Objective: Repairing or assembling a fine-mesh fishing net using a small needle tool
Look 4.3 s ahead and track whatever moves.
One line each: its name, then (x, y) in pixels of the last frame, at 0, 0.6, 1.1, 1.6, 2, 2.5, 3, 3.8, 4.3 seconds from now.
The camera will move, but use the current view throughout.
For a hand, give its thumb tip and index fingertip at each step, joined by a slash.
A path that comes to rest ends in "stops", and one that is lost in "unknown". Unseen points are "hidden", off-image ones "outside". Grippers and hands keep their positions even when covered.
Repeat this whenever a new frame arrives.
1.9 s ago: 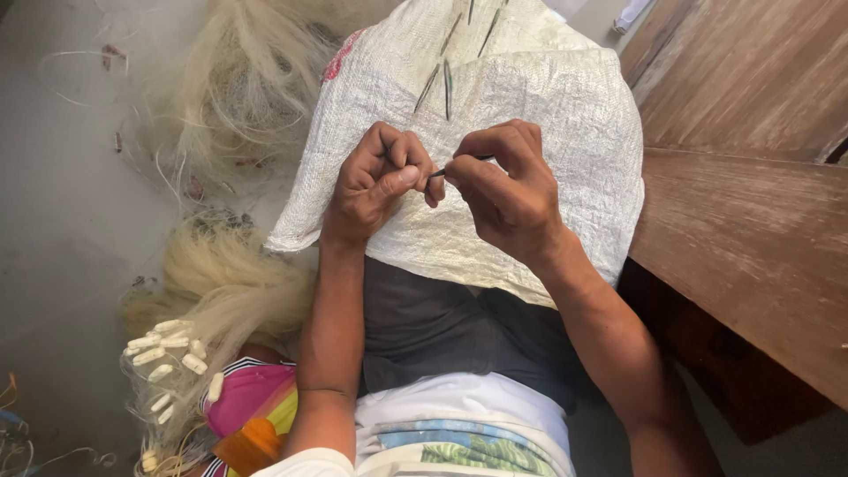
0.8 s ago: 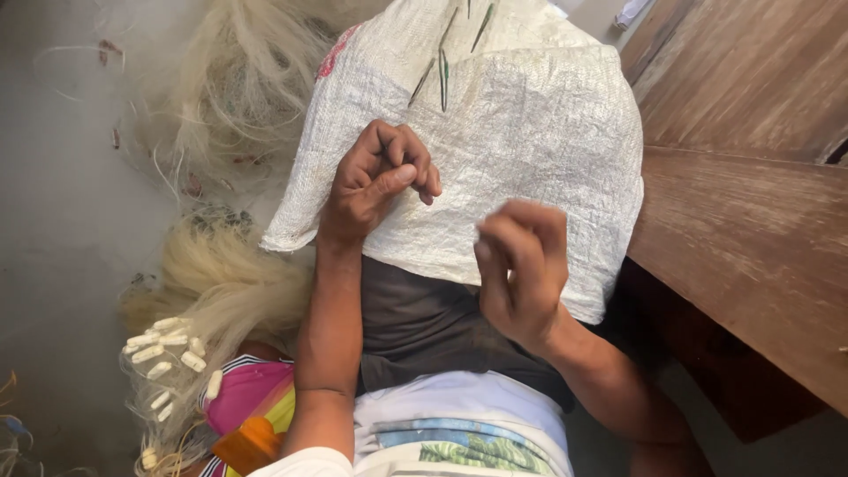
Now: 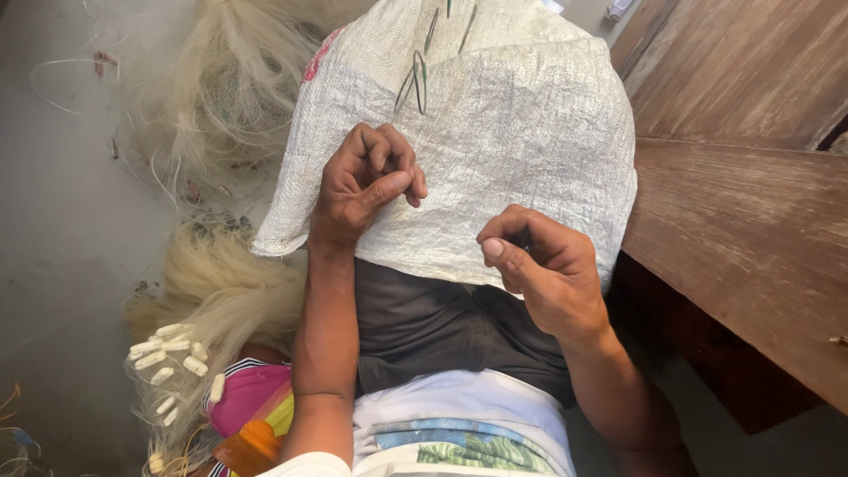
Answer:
small dark netting needle: (522, 240) (569, 251) (595, 220) (614, 238) (560, 238) (517, 205) (529, 196) stops
fine-mesh fishing net with black rings: (419, 76) (423, 79) (421, 85) (423, 84) (400, 65) (409, 60) (429, 46) (421, 63) (414, 68)
left hand: (402, 173)/(376, 167) (410, 179)/(382, 167) (409, 177)/(380, 168) (409, 173)/(383, 172) (389, 160)/(363, 158) (388, 156)/(368, 153) (397, 168)/(376, 155) (386, 185)/(373, 175) (389, 179)/(370, 174)
right hand: (491, 243)/(482, 243) (533, 254)/(525, 259) (565, 241)/(552, 239) (573, 245)/(572, 251) (526, 217)/(521, 211) (521, 206)/(518, 179) (642, 331)/(644, 322) (731, 357)/(739, 346) (446, 312)/(447, 252)

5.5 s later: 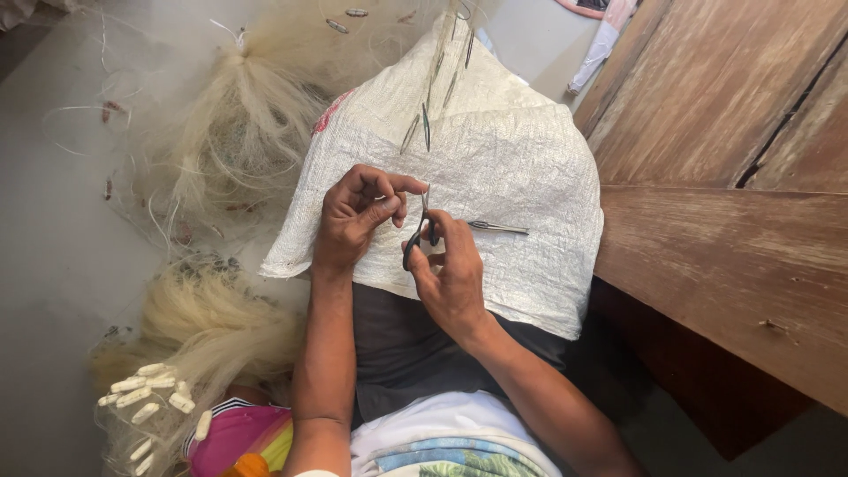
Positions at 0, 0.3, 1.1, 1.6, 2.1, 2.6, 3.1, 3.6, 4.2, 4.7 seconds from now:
small dark netting needle: (497, 228) (497, 228) (497, 228) (497, 228) (497, 228) (497, 228) (521, 246) (569, 241) (653, 234) (742, 360)
small black scissors: (423, 229) (422, 224) (520, 329) hidden hidden hidden hidden hidden hidden hidden
fine-mesh fishing net with black rings: (428, 117) (425, 114) (423, 106) (413, 65) (290, 30) (330, 145) (308, 139) (336, 115) (482, 122) (526, 150)
left hand: (394, 198)/(385, 195) (393, 199)/(384, 196) (387, 197)/(378, 190) (320, 184)/(327, 172) outside outside outside outside (224, 157)/(227, 165) (247, 149)/(255, 152)
right hand: (408, 240)/(429, 206) (408, 235)/(429, 201) (504, 329)/(522, 296) (706, 354)/(738, 361) (646, 338)/(662, 329) (529, 169)/(526, 155) (531, 256)/(525, 259) (507, 16)/(457, 29) (635, 212)/(635, 206) (716, 370)/(713, 362)

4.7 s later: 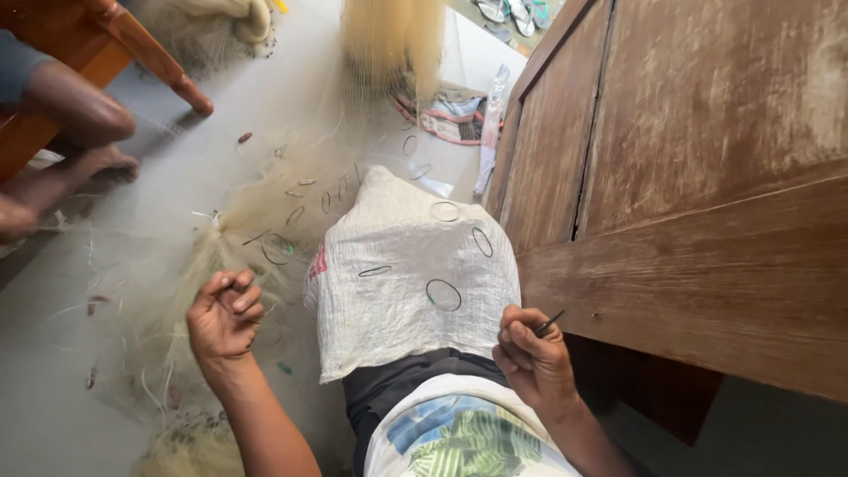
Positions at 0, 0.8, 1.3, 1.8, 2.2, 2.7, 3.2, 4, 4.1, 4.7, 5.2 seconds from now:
small dark netting needle: (545, 325) (558, 339) (532, 315) (534, 319) (517, 314) (497, 308) (490, 306) (418, 310) (420, 307) (418, 295) (416, 295)
fine-mesh fishing net with black rings: (384, 238) (398, 241) (374, 256) (373, 259) (365, 265) (377, 270) (401, 259) (338, 264) (330, 269) stops
left hand: (219, 280)/(225, 281) (222, 274)/(229, 279) (271, 293)/(276, 296) (266, 298)/(262, 299) (284, 299)/(272, 306) (291, 312)/(283, 304) (318, 302)/(317, 296) (353, 295)/(363, 297) (335, 302)/(342, 302) (318, 309)/(317, 303) (324, 313)/(315, 309)
right hand: (518, 330)/(514, 326) (538, 339)/(536, 333) (503, 308)/(498, 307) (507, 315)/(500, 316) (491, 319)/(489, 320) (457, 324)/(454, 325) (444, 327)/(444, 324) (359, 340)/(357, 336) (362, 339)/(359, 333) (363, 320)/(361, 313) (360, 320)/(358, 313)

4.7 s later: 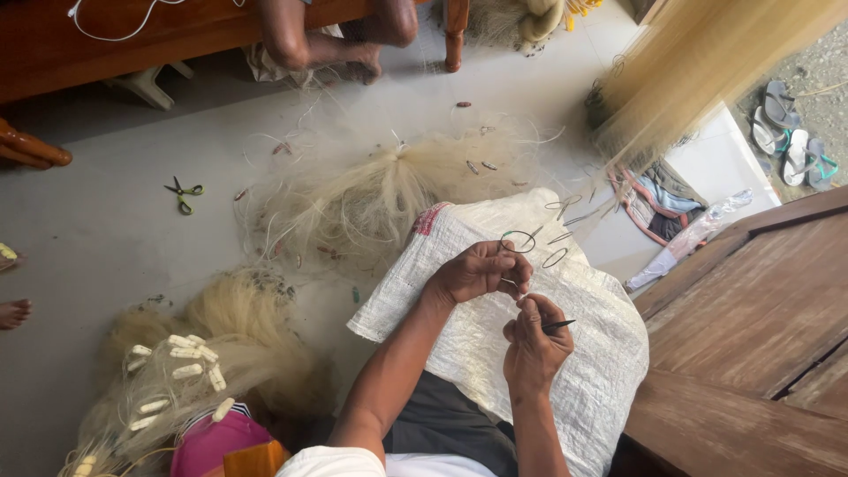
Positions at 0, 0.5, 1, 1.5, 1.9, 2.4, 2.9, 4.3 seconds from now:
white woven sack: (511, 315) (511, 315) (511, 315) (511, 315) (511, 315) (511, 315) (511, 315) (573, 329)
left hand: (507, 263)/(506, 258) (507, 270)/(503, 261) (505, 273)/(505, 258) (507, 286)/(518, 269) (511, 293)/(529, 272) (512, 292)/(527, 274) (510, 289)/(522, 274) (453, 238)/(432, 231)
right hand: (534, 305)/(534, 298) (529, 302)/(529, 295) (524, 302)/(526, 294) (520, 305)/(521, 296) (522, 305)/(522, 297) (521, 304)/(519, 298) (524, 310)/(519, 304) (555, 404)/(557, 395)

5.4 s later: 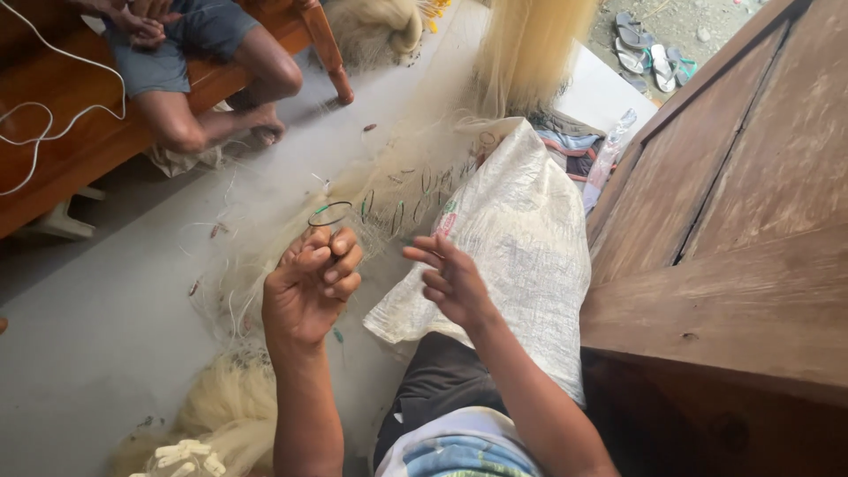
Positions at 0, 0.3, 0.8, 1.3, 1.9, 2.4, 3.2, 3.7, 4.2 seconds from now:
small dark netting needle: hidden (495, 216) (548, 310) (516, 301) (513, 294) (505, 298) (544, 277) hidden hidden
fine-mesh fishing net with black rings: (391, 205) (427, 205) (496, 232) (479, 224) (469, 224) (472, 221) (485, 202) (517, 181) (501, 186)
left hand: (325, 253)/(304, 254) (353, 243)/(342, 247) (425, 263)/(447, 256) (403, 232)/(412, 239) (419, 240)/(406, 245) (427, 234)/(444, 226) (453, 232)/(461, 214) (468, 210)/(477, 194) (466, 225)/(477, 205)
right hand: (440, 234)/(420, 242) (484, 212)/(479, 211) (529, 307)/(522, 302) (491, 304)/(487, 299) (496, 289)/(492, 285) (485, 292)/(483, 288) (509, 278)/(506, 271) (646, 412)/(653, 402) (703, 434)/(727, 428)

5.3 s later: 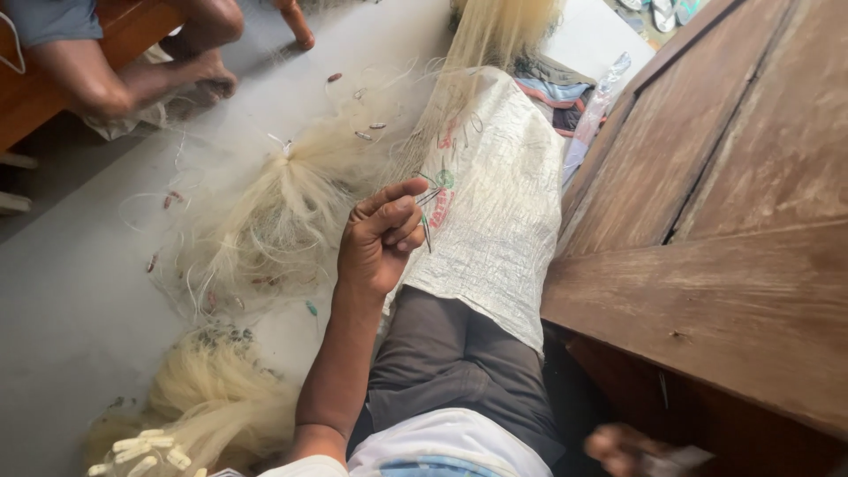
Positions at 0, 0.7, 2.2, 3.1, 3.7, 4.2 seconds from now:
small black scissors: hidden (452, 208) (451, 242) (445, 215) stops
fine-mesh fishing net with black rings: (435, 162) (426, 160) (407, 147) (432, 158) (435, 153) (437, 152)
left hand: (406, 205)/(419, 180) (404, 214)/(420, 189) (370, 185)/(379, 170) (406, 197)/(402, 174) (415, 199)/(413, 175) (417, 200)/(416, 176)

